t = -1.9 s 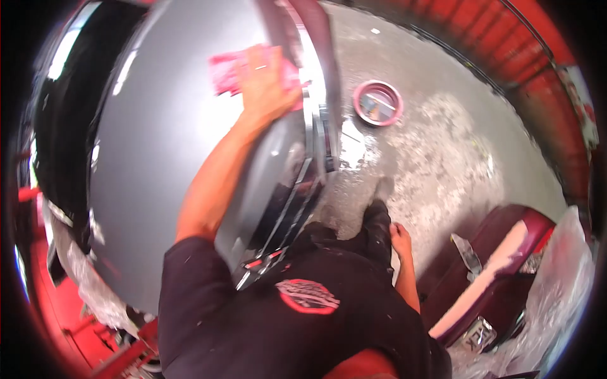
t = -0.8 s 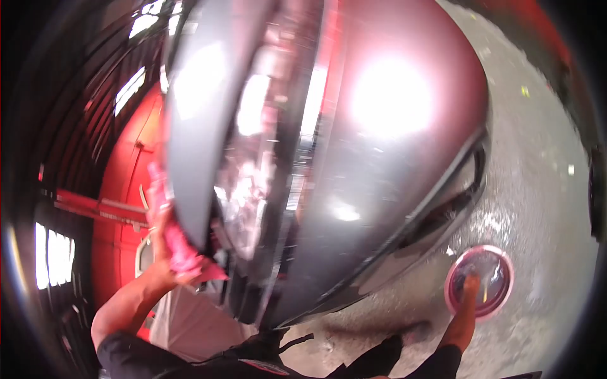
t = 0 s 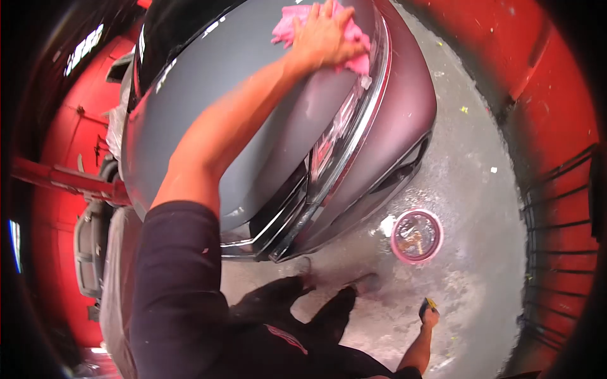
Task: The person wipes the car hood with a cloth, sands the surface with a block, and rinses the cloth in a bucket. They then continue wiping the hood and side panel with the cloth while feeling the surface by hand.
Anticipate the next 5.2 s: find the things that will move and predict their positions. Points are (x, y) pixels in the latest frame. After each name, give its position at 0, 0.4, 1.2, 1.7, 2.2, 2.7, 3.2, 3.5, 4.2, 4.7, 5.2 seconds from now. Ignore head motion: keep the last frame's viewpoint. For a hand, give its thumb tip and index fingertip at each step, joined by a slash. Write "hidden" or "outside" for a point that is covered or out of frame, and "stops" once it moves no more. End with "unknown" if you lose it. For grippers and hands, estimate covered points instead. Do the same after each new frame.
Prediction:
pink cloth: (321, 36) (323, 34) (274, 92) (313, 22) (282, 92) (239, 90) (251, 62) (252, 57) stops
yellow sanding block wrapped in dark sandpaper: (428, 307) (400, 353) (396, 339) (404, 313) (410, 310) (378, 93) (398, 77) (301, 146) (271, 167) (335, 131) (354, 119)
left hand: (357, 45)/(348, 6) (347, 40)/(339, 9) (310, 94)/(267, 48) (354, 14)/(332, 2) (311, 101)/(298, 54) (262, 81)/(254, 56) (275, 49)/(259, 32) stops
right hand: (430, 306)/(433, 307) (395, 347)/(396, 346) (387, 330)/(389, 329) (397, 314)/(400, 309) (410, 302)/(416, 294) (331, 93)/(334, 70) (344, 61)/(359, 43) (285, 164)/(293, 140) (255, 170)/(261, 146) (273, 117)/(286, 92) (283, 103)/(302, 80)

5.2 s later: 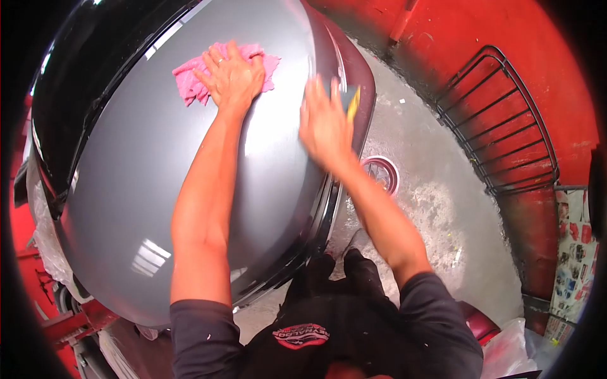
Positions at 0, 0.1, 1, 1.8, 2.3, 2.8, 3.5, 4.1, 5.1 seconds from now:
pink cloth: (225, 72) (224, 72) (225, 75) (261, 213) (197, 210) (199, 209) (199, 209) (195, 209) (235, 149)
yellow sanding block wrapped in dark sandpaper: (343, 102) (335, 157) (335, 128) (387, 135) (320, 171) (336, 101) (330, 117) (338, 109) (339, 48)
left hand: (255, 56)/(227, 42) (254, 53)/(228, 40) (256, 56)/(225, 43) (291, 210)/(263, 182) (207, 187)/(175, 177) (206, 184)/(176, 174) (208, 183)/(177, 176) (207, 188)/(175, 176) (274, 126)/(233, 110)
right hand: (303, 104)/(312, 80) (301, 156)/(306, 129) (309, 149)/(299, 127) (374, 146)/(368, 126) (311, 187)/(299, 170) (319, 128)/(310, 108) (314, 138)/(306, 119) (318, 122)/(314, 99) (314, 42)/(313, 29)

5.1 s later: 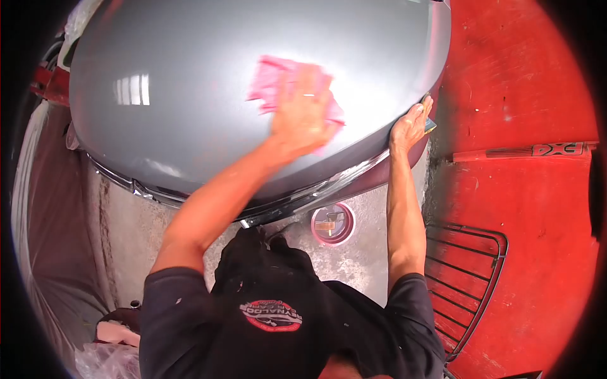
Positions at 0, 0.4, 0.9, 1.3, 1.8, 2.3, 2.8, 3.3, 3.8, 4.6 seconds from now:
pink cloth: (294, 97) (334, 132) (205, 51) (218, 30) (217, 30) (219, 31) (219, 32) (217, 32) (215, 32) (414, 64)
yellow sanding block wrapped in dark sandpaper: (427, 125) (426, 126) (343, 158) (332, 156) (359, 137) (335, 151) (341, 153) (328, 160) (430, 122) (426, 132)
left hand: (334, 115)/(327, 73) (355, 164)/(366, 131) (233, 45)/(220, 17) (250, 22)/outside stops
right hand: (420, 103)/(429, 96) (416, 101)/(428, 92) (308, 158)/(320, 135) (312, 139)/(326, 120) (327, 127)/(343, 110) (307, 138)/(320, 122) (306, 144)/(320, 127) (294, 148)/(307, 128) (417, 101)/(430, 92) (422, 128)/(426, 124)

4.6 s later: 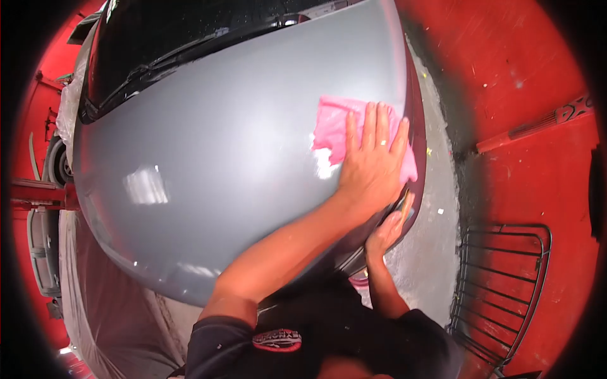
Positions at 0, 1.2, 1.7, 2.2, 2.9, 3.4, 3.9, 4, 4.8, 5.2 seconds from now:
pink cloth: (360, 137) (131, 138) (132, 159) (299, 221) (126, 263) (149, 193) (263, 77) (195, 87) (151, 252) (191, 279)
yellow sanding block wrapped in dark sandpaper: (407, 208) (401, 205) (400, 202) (400, 204) (387, 219) (375, 233) (373, 225) (372, 223) (378, 229) (354, 267)
left hand: (406, 173)/(403, 117) (142, 124)/(127, 112) (152, 150)/(133, 131) (327, 259)/(318, 219) (116, 247)/(113, 255) (177, 201)/(156, 169) (281, 98)/(275, 72) (217, 108)/(210, 102) (163, 242)/(138, 231) (208, 283)/(195, 264)
right hand: (398, 210)/(408, 192) (395, 208)/(404, 190) (396, 206)/(402, 187) (397, 206)/(405, 186) (352, 226)/(376, 200) (357, 223)/(381, 199) (360, 225)/(383, 201) (361, 226)/(384, 202) (359, 224)/(374, 201) (348, 270)/(361, 249)

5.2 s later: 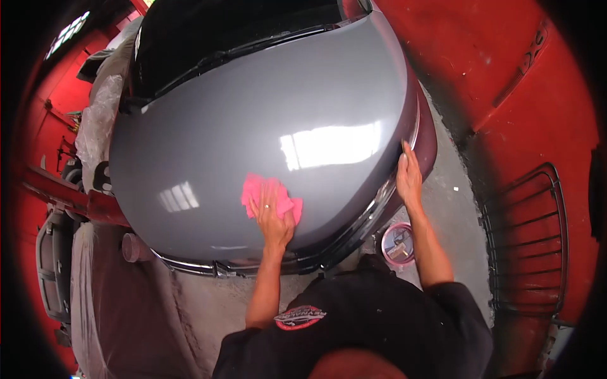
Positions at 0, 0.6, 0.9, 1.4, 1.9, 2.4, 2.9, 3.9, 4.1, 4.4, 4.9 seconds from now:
pink cloth: (270, 200) (329, 247) (390, 257) (428, 279) (466, 254) (508, 304) (504, 266) (519, 240) (527, 326) (533, 293) (484, 228)
yellow sanding block wrapped in dark sandpaper: (408, 156) (412, 267) (414, 252) hidden hidden hidden hidden hidden hidden hidden hidden
left hand: (288, 202)/(277, 181) (316, 240)/(329, 223) (392, 270)/(385, 246) (434, 290)/(429, 266) (461, 243)/(471, 232) (508, 305)/(508, 318) (491, 282)/(488, 276) (523, 237)/(512, 251) (539, 318)/(524, 331) (520, 310)/(512, 306) (474, 229)/(472, 227)
right hand: (406, 156)/(408, 144) (419, 260)/(422, 260) (418, 257)/(427, 249) (437, 290)/(434, 262) (451, 270)/(481, 234) (494, 289)/(528, 292) (512, 249)/(520, 255) (504, 250)/(526, 236) (534, 301)/(554, 308) (541, 273)/(546, 282) (487, 229)/(489, 229)

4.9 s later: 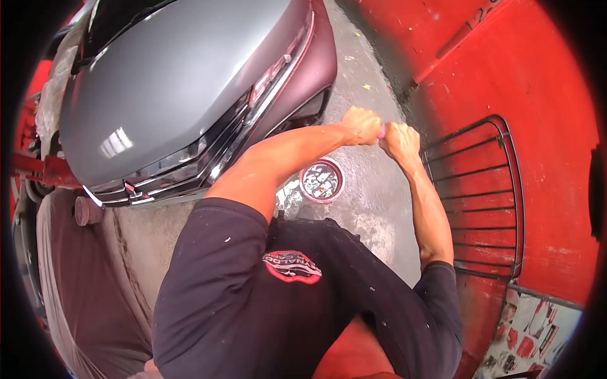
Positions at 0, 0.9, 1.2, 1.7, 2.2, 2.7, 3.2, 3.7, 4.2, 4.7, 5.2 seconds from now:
pink cloth: (382, 132) (372, 143) (339, 156) (215, 165) (153, 162) (137, 160) (134, 161) (133, 166) (130, 180) (112, 165) (113, 147)
left hand: (369, 132)/(368, 131) (363, 153)/(358, 140) (330, 161)/(329, 154) (205, 160)/(208, 157) (147, 163)/(156, 152) (128, 164)/(131, 157) (126, 156)/(130, 149) (126, 165)/(127, 164) (122, 181)/(118, 182) (105, 163)/(102, 150) (102, 135)/(107, 120)
right hand: (386, 132)/(390, 133) (362, 148)/(372, 136) (345, 150)/(345, 139) (229, 168)/(217, 144) (150, 173)/(152, 158) (144, 153)/(145, 151) (137, 147)/(145, 134) (141, 150)/(143, 149) (139, 180)/(143, 174) (126, 151)/(125, 139) (120, 123)/(127, 116)

